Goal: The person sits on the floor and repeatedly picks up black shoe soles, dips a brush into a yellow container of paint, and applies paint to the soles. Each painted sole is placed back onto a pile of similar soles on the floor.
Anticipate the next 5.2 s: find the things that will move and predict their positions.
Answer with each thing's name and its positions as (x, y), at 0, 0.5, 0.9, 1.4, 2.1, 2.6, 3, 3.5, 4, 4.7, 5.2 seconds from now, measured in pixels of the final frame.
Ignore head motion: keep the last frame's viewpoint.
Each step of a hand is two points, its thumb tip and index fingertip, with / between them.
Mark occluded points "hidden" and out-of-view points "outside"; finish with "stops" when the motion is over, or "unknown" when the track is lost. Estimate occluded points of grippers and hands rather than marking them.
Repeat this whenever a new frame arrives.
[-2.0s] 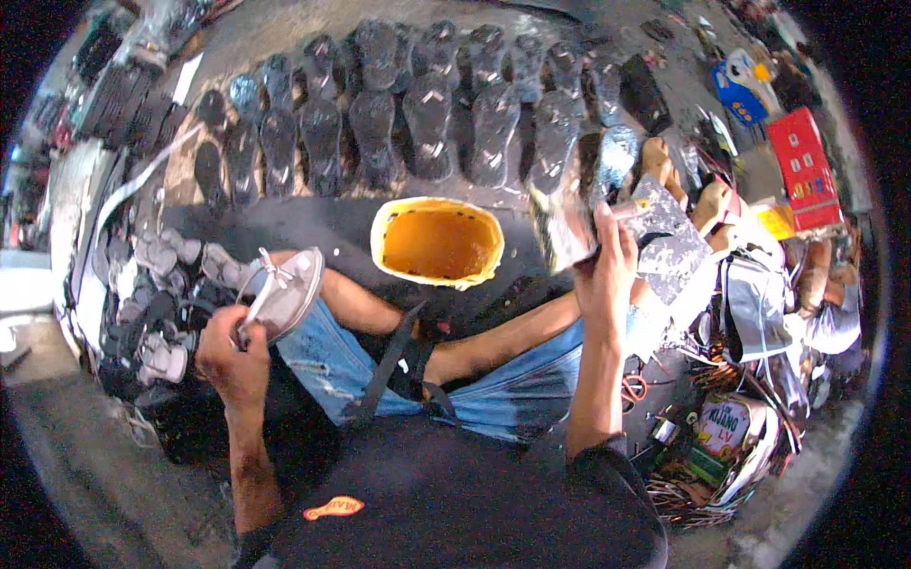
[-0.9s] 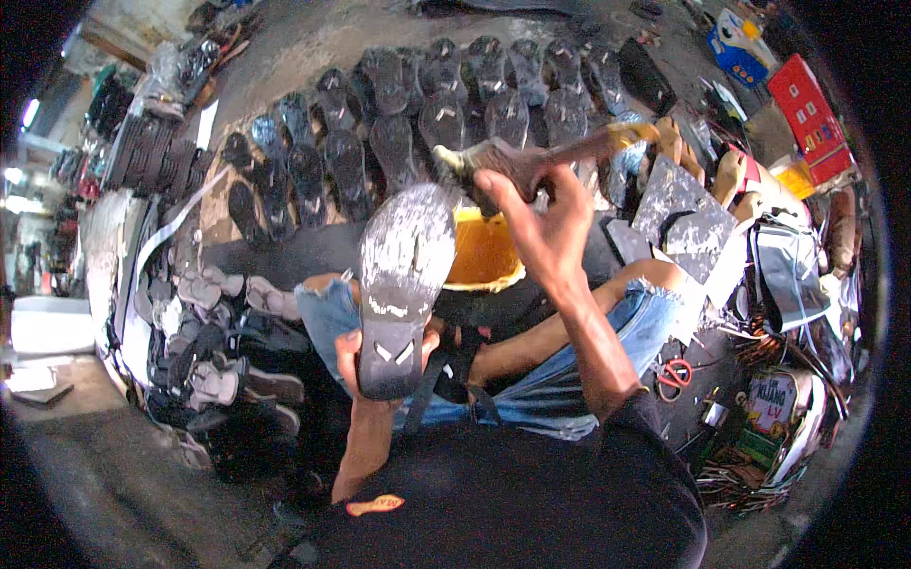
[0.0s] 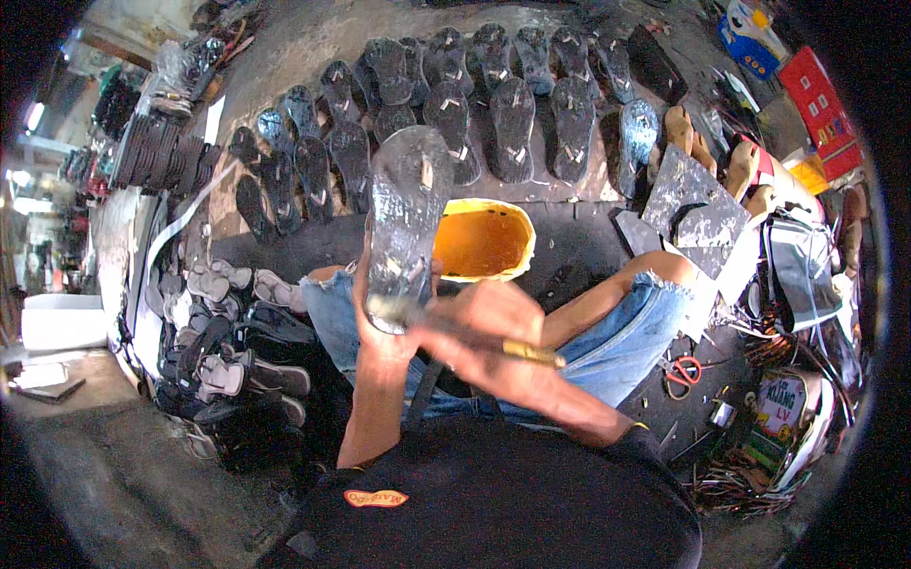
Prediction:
wooden-handled paint brush: (463, 334) (519, 126) (601, 154) (610, 148) (518, 219) (576, 192) (454, 282) (555, 138) (432, 354) (416, 289) (589, 162)
black-soled sandal with pale pink top: (406, 228) (430, 243) (325, 74) (340, 91) stops
black-soled sandal with pale pink top: (222, 374) (222, 374) (222, 374) (222, 374) (207, 341) (358, 300) (401, 285) (424, 272) (406, 214) (383, 166) (295, 104)
left hand: (361, 252)/(397, 227) (407, 256)/(422, 226) (310, 85)/(315, 81) (330, 126)/(332, 123) (228, 372)/(219, 372) (333, 327)/(362, 310) (359, 318)/(407, 298) (366, 315)/(413, 288) (369, 255)/(396, 221) (363, 226)/(364, 194) (293, 113)/(299, 109)
right hand: (423, 336)/(440, 315) (480, 160)/(493, 152) (566, 155)/(580, 157) (594, 145)/(596, 150) (513, 227)/(524, 218) (571, 186)/(565, 183) (418, 270)/(420, 245) (494, 168)/(509, 153) (404, 357)/(409, 330) (400, 303)/(391, 283) (560, 166)/(569, 166)

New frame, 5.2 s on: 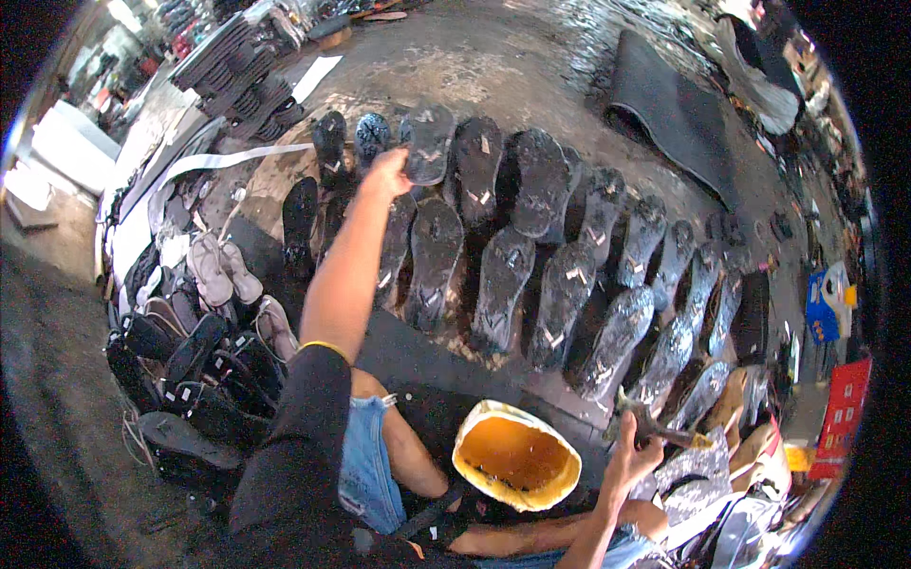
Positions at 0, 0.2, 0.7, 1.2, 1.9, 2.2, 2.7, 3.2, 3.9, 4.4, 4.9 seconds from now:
wooden-handled paint brush: (655, 425) (659, 432) (561, 458) (596, 497) (505, 515) (634, 512) (536, 562) (557, 535) (706, 462) (678, 443) (598, 457)
black-soled sandal with pale pink top: (427, 144) (437, 163) stops
black-soled sandal with pale pink top: (276, 327) (276, 327) (293, 320) (309, 388) (428, 497) (442, 507) (485, 476) (502, 461) (560, 130) (607, 213) (607, 213)
left hand: (415, 143)/(424, 143) (405, 171)/(412, 176) (300, 317)/(294, 325) (305, 421)/(295, 398) (370, 484)/(427, 487) (380, 501)/(433, 494) (415, 458)/(465, 451) (441, 441)/(489, 432) (535, 108)/(550, 119) (571, 233)/(578, 235) (218, 414)/(206, 424)
right hand: (631, 415)/(636, 414) (640, 418)/(640, 419) (548, 463)/(561, 458) (595, 495)/(604, 485) (482, 510)/(498, 500) (555, 523)/(595, 498) outside/(492, 560) (495, 541)/(518, 527) (684, 448)/(686, 444) (660, 430)/(652, 429) (585, 462)/(596, 455)

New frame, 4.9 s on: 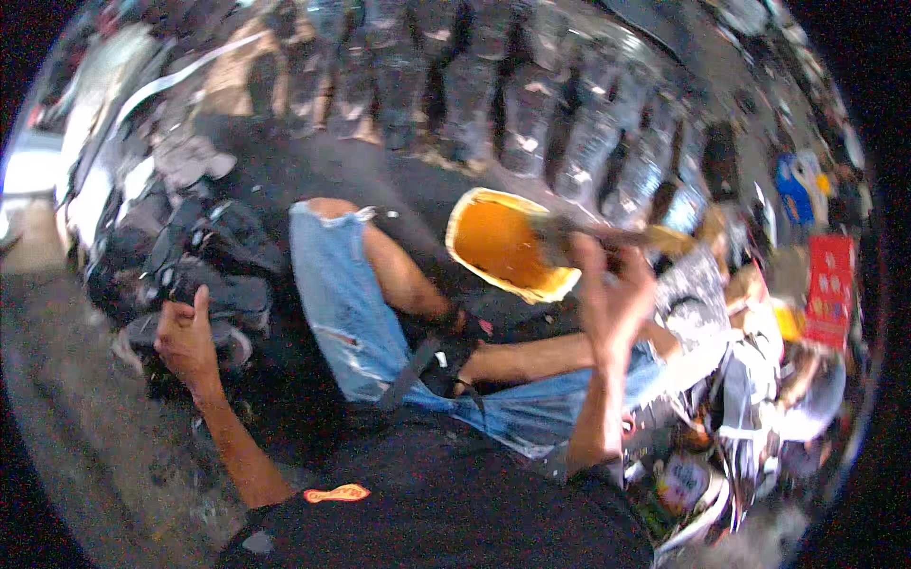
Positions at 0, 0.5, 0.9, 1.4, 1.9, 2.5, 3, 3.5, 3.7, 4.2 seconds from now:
wooden-handled paint brush: (598, 238) (636, 272) (647, 261) (514, 247) (666, 234) (619, 256) (620, 261) (439, 439) (709, 191) (675, 256)
black sandal with dark straps: (221, 296) (219, 292) (315, 255) (428, 271) (466, 298) (510, 259) (523, 217) (534, 215) (548, 261) (604, 63)
left hand: (198, 295)/(188, 314) (216, 267)/(205, 280) (310, 291)/(295, 273) (359, 280)/(416, 263) (367, 307)/(431, 284) (415, 243)/(464, 233) (486, 255)/(494, 235) (441, 216)/(484, 225) (448, 235)/(472, 216) (588, 54)/(591, 50)
right hand: (587, 242)/(595, 239) (636, 266)/(632, 269) (671, 270)/(658, 255) (463, 295)/(487, 267) (586, 229)/(604, 211) (541, 275)/(549, 260) (555, 260)/(564, 252) (453, 388)/(474, 379) (668, 185)/(683, 201) (657, 236)/(653, 246)

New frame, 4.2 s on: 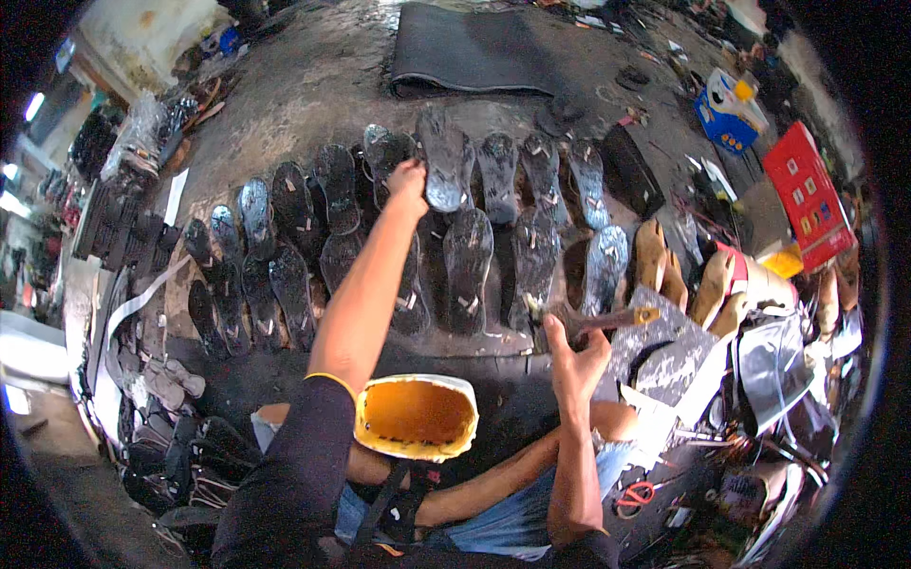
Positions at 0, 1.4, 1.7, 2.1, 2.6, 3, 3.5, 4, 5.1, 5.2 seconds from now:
wooden-handled paint brush: (587, 321) (489, 450) (446, 419) (357, 517) (436, 428) (351, 543) (385, 537) (447, 488) (641, 335) (621, 331)
black sandal with dark straps: (444, 159) (431, 183) stops
black sandal with dark straps: hidden (292, 466) (312, 459) (338, 454) (349, 445) (343, 424) (342, 403) (343, 398) (400, 139) (439, 105)
left hand: (426, 160)/(429, 154) (309, 500)/(295, 481) (275, 480)/(321, 464) (285, 480)/(332, 471) (303, 467)/(347, 452) (370, 463)/(339, 416) (335, 438)/(344, 413) (318, 424)/(336, 408) (350, 142)/(379, 137) (411, 118)/(421, 114)
right hand: (553, 318)/(561, 325) (493, 440)/(502, 423) (404, 448)/(417, 425) (341, 524)/(346, 510) (383, 464)/(406, 447) (340, 538)/(355, 528) (377, 515)/(389, 502) (388, 497)/(404, 473) (608, 324)/(613, 315) (574, 323)/(581, 321)

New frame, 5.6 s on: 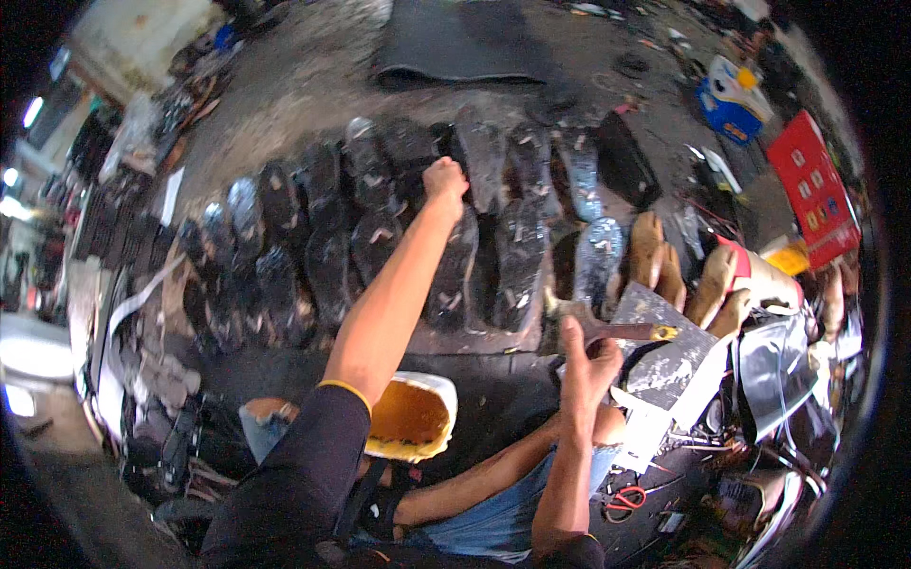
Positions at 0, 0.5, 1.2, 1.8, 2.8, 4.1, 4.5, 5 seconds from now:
wooden-handled paint brush: (605, 329) (545, 355) (515, 403) (473, 395) (393, 492) (420, 446) (628, 346) (644, 341)
black sandal with dark straps: hidden hidden (212, 427) (272, 447) (326, 462) (379, 413) (497, 118) (541, 165)
left hand: (456, 161)/(458, 153) (216, 409)/(206, 417) (198, 428)/(203, 431) (278, 468)/(292, 441) (290, 466)/(330, 458) (376, 434)/(360, 399) (470, 114)/(483, 112) (519, 198)/(524, 200)
right hand: (572, 320)/(573, 324) (534, 366)/(545, 351) (505, 402)/(520, 391) (471, 392)/(467, 367) (345, 511)/(352, 494) (369, 444)/(392, 431) (592, 332)/(601, 326) (617, 330)/(609, 329)

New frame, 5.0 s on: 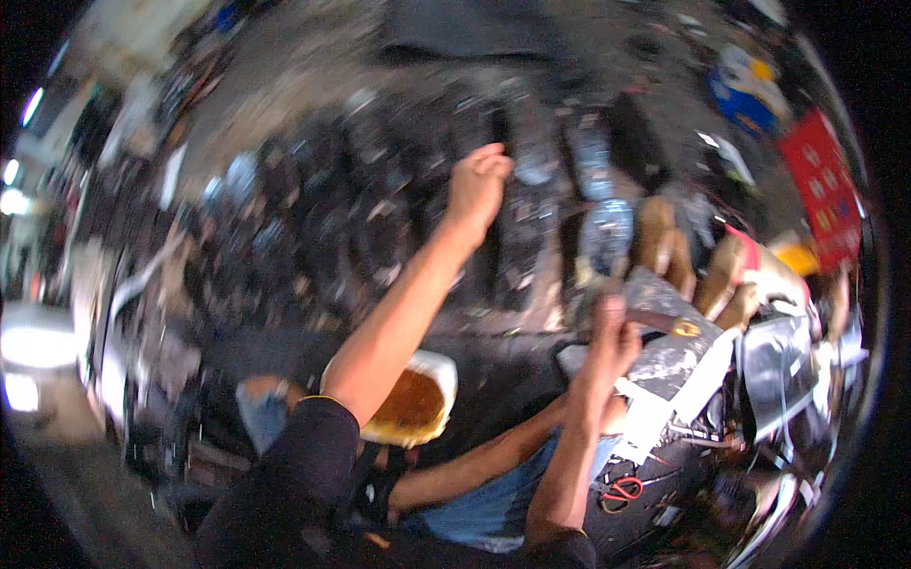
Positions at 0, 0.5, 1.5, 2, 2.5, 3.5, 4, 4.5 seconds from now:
wooden-handled paint brush: (641, 316) (433, 375) (331, 433) (414, 385) (360, 512) (474, 392) (677, 322) (640, 313)
black sandal with dark straps: (208, 417) (208, 410) (266, 492) (302, 509) (301, 474) (320, 439) (378, 284) (578, 135)
left hand: (498, 164)/(504, 166) (235, 406)/(223, 411) (268, 457)/(310, 437) (282, 484)/(328, 452) (279, 442)/(315, 425) (346, 433)/(334, 389) (313, 294)/(370, 241) (552, 139)/(549, 129)
right hand: (611, 304)/(603, 302) (426, 386)/(437, 375) (320, 465)/(335, 446) (343, 409)/(368, 377) (334, 534)/(337, 523) (398, 405)/(415, 397) (640, 311)/(648, 305) (609, 304)/(613, 298)

